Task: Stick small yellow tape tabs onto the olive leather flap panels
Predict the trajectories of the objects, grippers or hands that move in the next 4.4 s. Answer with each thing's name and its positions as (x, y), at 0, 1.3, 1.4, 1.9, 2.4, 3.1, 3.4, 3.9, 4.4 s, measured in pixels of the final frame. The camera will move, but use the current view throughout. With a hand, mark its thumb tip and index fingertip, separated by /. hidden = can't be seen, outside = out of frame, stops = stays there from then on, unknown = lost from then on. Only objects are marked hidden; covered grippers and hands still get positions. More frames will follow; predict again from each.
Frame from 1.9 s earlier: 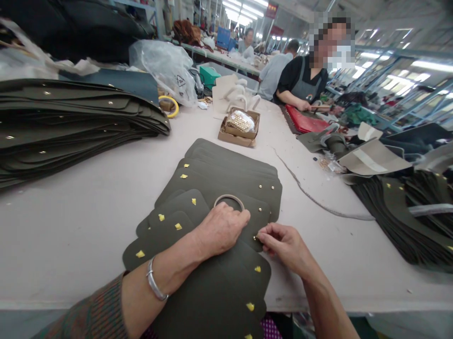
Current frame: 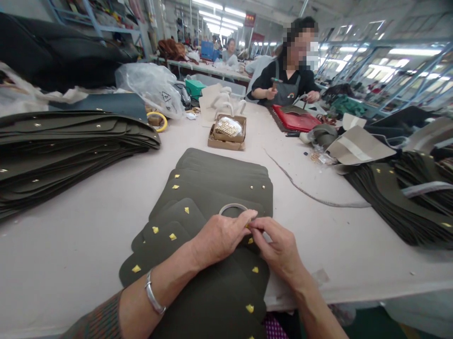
roll of tape: (234, 216) (226, 210) (226, 210) (227, 210) (225, 208) (229, 214) (227, 209) stops
yellow tape tab: (248, 227) (250, 211) (251, 211) (249, 211) hidden hidden hidden (250, 230) (250, 230)
yellow tape tab: hidden hidden hidden hidden hidden (243, 221) (246, 214) (248, 212) (250, 211)
left hand: (248, 231)/(255, 214) (238, 225)/(239, 227) (238, 225)/(239, 227) (236, 228)/(239, 229) (237, 221)/(243, 218) (242, 225)/(246, 222) (240, 220)/(240, 225) (235, 222)/(237, 224) (234, 225)/(236, 227)
right hand: (257, 230)/(249, 231) (255, 211)/(256, 208) (257, 213)/(260, 211) (253, 211)/(252, 214) (254, 226)/(254, 231) (252, 226)/(247, 229) (249, 215)/(248, 220) (251, 213)/(249, 215) (255, 213)/(255, 214)

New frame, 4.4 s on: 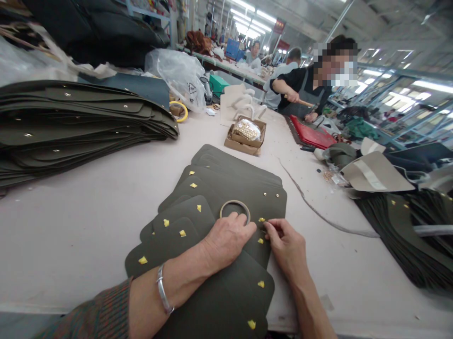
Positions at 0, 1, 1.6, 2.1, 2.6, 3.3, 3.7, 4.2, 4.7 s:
roll of tape: (235, 214) (232, 206) (235, 206) (230, 206) (240, 195) (259, 181) (257, 182) (256, 184) (260, 190)
stack of olive leather panels: (213, 287) (213, 287) (213, 287) (208, 289) (205, 242) (205, 225) stops
yellow tape tab: (261, 220) (254, 227) (257, 234) (257, 234) hidden hidden hidden hidden hidden
yellow tape tab: hidden hidden hidden hidden hidden (270, 187) (269, 191) (272, 197) (277, 195)
left hand: (245, 231)/(246, 234) (241, 221)/(240, 225) (245, 219)/(244, 223) (244, 217)/(243, 220) (251, 205)/(252, 208) (267, 193)/(278, 184) (265, 196)/(275, 184) (265, 199)/(269, 200) (273, 205)/(273, 210)
right hand: (267, 223)/(266, 224) (260, 229)/(259, 235) (279, 310)/(284, 261) (246, 334)/(267, 277) (257, 254)/(259, 220) (277, 186)/(269, 187) (275, 198)/(269, 193) (278, 199)/(270, 201) (274, 197)/(274, 202)

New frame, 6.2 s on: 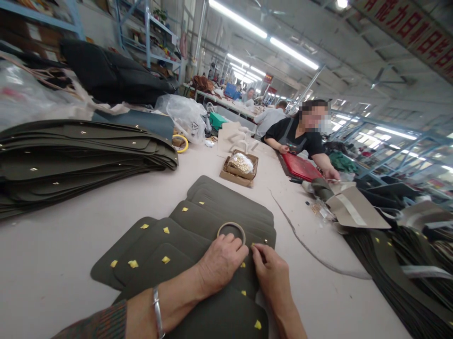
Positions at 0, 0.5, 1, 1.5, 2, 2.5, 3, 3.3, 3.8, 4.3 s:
roll of tape: (231, 235) (229, 227) (226, 223) (231, 216) (240, 227) (241, 230) (241, 231) (240, 231) stops
yellow tape tab: hidden hidden hidden hidden hidden (253, 239) (255, 246) (255, 245) (275, 252) (269, 261)
left hand: (240, 254)/(241, 257) (236, 245)/(239, 249) (234, 235)/(238, 239) (240, 228)/(241, 231) (246, 243)/(250, 246) (249, 243)/(259, 229) (249, 248)/(260, 237) (249, 246)/(251, 253) (254, 250)/(253, 256) (249, 252)/(249, 256)
right hand: (256, 250)/(253, 249) (256, 241)/(252, 246) (262, 244)/(259, 243) (269, 272)/(267, 262) (269, 259)/(270, 254) (267, 249)/(260, 242) (261, 251)/(254, 253) (263, 253)/(256, 254) (275, 251)/(271, 254) (274, 262)/(270, 266)

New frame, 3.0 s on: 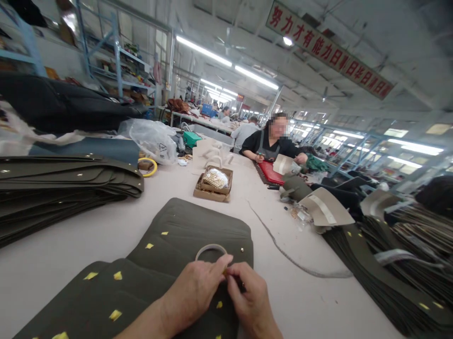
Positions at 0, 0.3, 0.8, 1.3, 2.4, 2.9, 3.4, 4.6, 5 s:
roll of tape: (212, 257) (211, 257) (213, 259) (213, 261) (215, 260) (216, 268) (212, 265) (207, 252) (207, 251)
yellow tape tab: (227, 271) (228, 270) (251, 273) (247, 285) (244, 282) (240, 306) stops
yellow tape tab: hidden hidden hidden hidden hidden hidden (226, 281) (243, 266) (239, 262)
left hand: (221, 276)/(232, 260) (221, 273)/(224, 281) (226, 277)/(225, 284) (224, 279)/(225, 285) (224, 280)/(224, 288) (228, 287)/(238, 275) (224, 285)/(237, 264) (216, 271)/(218, 274) (216, 272)/(218, 275)
right hand: (234, 276)/(226, 280) (236, 277)/(229, 281) (249, 272)/(248, 276) (252, 285)/(249, 291) (246, 286)/(243, 290) (248, 292)/(243, 293) (237, 284)/(228, 287) (247, 267)/(244, 272) (243, 264)/(241, 263)

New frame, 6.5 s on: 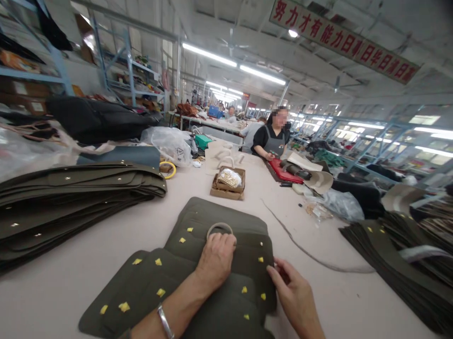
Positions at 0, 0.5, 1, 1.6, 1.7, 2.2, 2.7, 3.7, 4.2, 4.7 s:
roll of tape: (220, 234) (221, 238) (230, 250) (239, 263) (238, 263) (240, 261) (245, 263) (236, 265) (237, 265) (242, 264)
yellow tape tab: hidden hidden hidden (254, 272) (253, 274) (257, 280) (263, 278) (263, 285) (261, 284) (262, 298)
left hand: (232, 249)/(235, 252) (234, 252)/(235, 250) (241, 264)/(243, 267) (250, 280)/(260, 258) (249, 279)/(260, 260) (252, 280)/(254, 283) (257, 285)/(257, 292) (247, 285)/(248, 289) (248, 285)/(250, 288) (254, 282)/(263, 260)
right hand: (271, 271)/(269, 263) (269, 277)/(272, 267) (275, 284)/(271, 276) (262, 280)/(253, 271) (261, 281)/(253, 273) (264, 285)/(257, 287) (265, 274)/(265, 280) (267, 285)/(267, 280) (265, 286)/(262, 290) (270, 284)/(263, 278)

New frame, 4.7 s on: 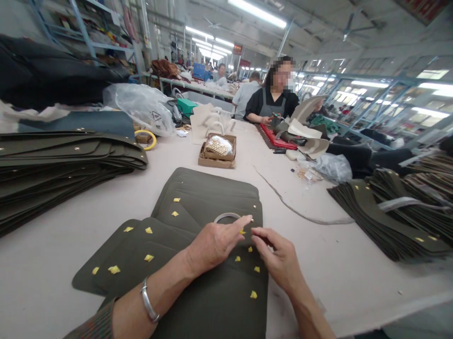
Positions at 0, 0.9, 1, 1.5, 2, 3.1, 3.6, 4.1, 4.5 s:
roll of tape: (229, 224) (229, 222) (228, 221) (222, 219) (220, 222) (226, 220) (228, 218) (221, 213) (220, 219)
yellow tape tab: (242, 232) (246, 228) (252, 223) (250, 221) (251, 221) hidden (244, 241) (244, 241) hidden
yellow tape tab: hidden hidden hidden hidden hidden (240, 229) (246, 228) (251, 222) (251, 222)
left hand: (241, 238)/(250, 218) (242, 234)/(242, 241) (241, 233)/(240, 237) (231, 235)/(234, 238) (234, 235)/(233, 238) (239, 233)/(245, 218) (241, 234)/(238, 241) (232, 226)/(234, 229) (234, 231)/(234, 234)
right hand: (256, 239)/(250, 234) (250, 228)/(249, 232) (252, 223)/(252, 227) (251, 220)/(250, 222) (255, 225)/(252, 225) (247, 232)/(239, 232) (248, 228)/(247, 233) (251, 221)/(251, 227) (255, 221)/(256, 217)

